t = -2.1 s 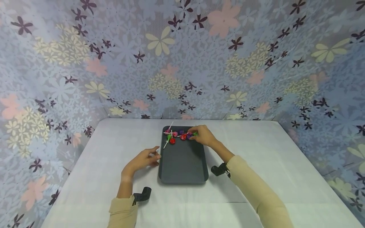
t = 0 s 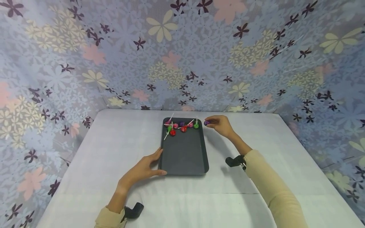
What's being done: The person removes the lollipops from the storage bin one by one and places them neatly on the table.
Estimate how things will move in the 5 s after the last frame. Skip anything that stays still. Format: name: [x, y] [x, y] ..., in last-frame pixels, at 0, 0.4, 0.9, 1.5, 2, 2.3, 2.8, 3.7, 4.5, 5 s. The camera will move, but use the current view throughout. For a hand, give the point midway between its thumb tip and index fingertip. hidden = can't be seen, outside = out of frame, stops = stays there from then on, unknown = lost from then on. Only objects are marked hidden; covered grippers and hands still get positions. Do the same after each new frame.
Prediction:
purple lollipop: [207, 123] [211, 127] [213, 131] stops
right hand: [210, 123] [214, 126] [217, 131] [217, 131] [217, 129] [212, 125] [200, 122] [187, 126] stops

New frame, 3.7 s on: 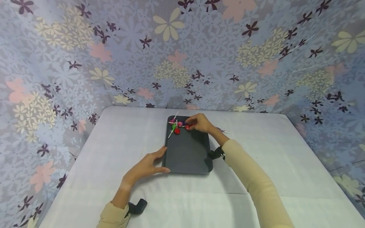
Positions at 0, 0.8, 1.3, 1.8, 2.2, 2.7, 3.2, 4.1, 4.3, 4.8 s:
red lollipop: [188, 127] [188, 131] [188, 128] [198, 125] [211, 130] [217, 135] [218, 139] [218, 141] [219, 139] [217, 137]
right hand: [192, 125] [192, 131] [192, 128] [201, 126] [213, 129] [221, 135] [222, 139] [222, 141] [223, 140] [222, 136]

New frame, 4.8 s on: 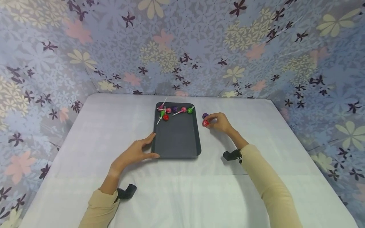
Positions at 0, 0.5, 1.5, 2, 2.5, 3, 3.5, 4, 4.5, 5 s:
red lollipop: [165, 117] [165, 117] [165, 117] [165, 117] [165, 118] [164, 121] [163, 123] [162, 124] [167, 122] [175, 125]
right hand: [211, 123] [212, 123] [187, 117] [175, 119] [171, 118] [170, 122] [168, 122] [168, 124] [172, 123] [181, 126]

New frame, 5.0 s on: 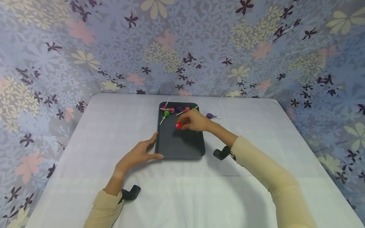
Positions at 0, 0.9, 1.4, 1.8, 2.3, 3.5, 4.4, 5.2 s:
red lollipop: [179, 125] [210, 130] stops
right hand: [184, 126] [215, 131] [216, 132] [216, 133] [216, 133] [211, 122] [193, 109] [195, 109]

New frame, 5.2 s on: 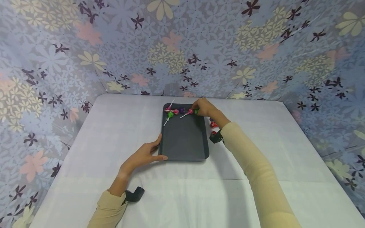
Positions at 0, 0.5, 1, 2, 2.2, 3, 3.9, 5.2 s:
green lollipop: [196, 111] [190, 116] [188, 118] [186, 118] [188, 119] [199, 123] [213, 134] [216, 144]
right hand: [199, 111] [195, 116] [191, 119] [190, 120] [191, 120] [201, 124] [216, 135] [219, 145]

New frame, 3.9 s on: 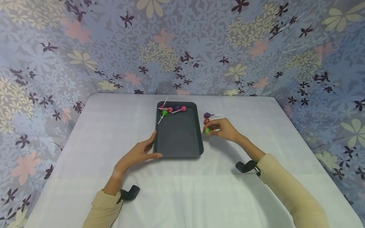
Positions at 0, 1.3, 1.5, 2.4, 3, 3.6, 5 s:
green lollipop: [207, 130] [210, 141] stops
right hand: [210, 132] [213, 141] [213, 141] [213, 141] [213, 141] [214, 141] [204, 130]

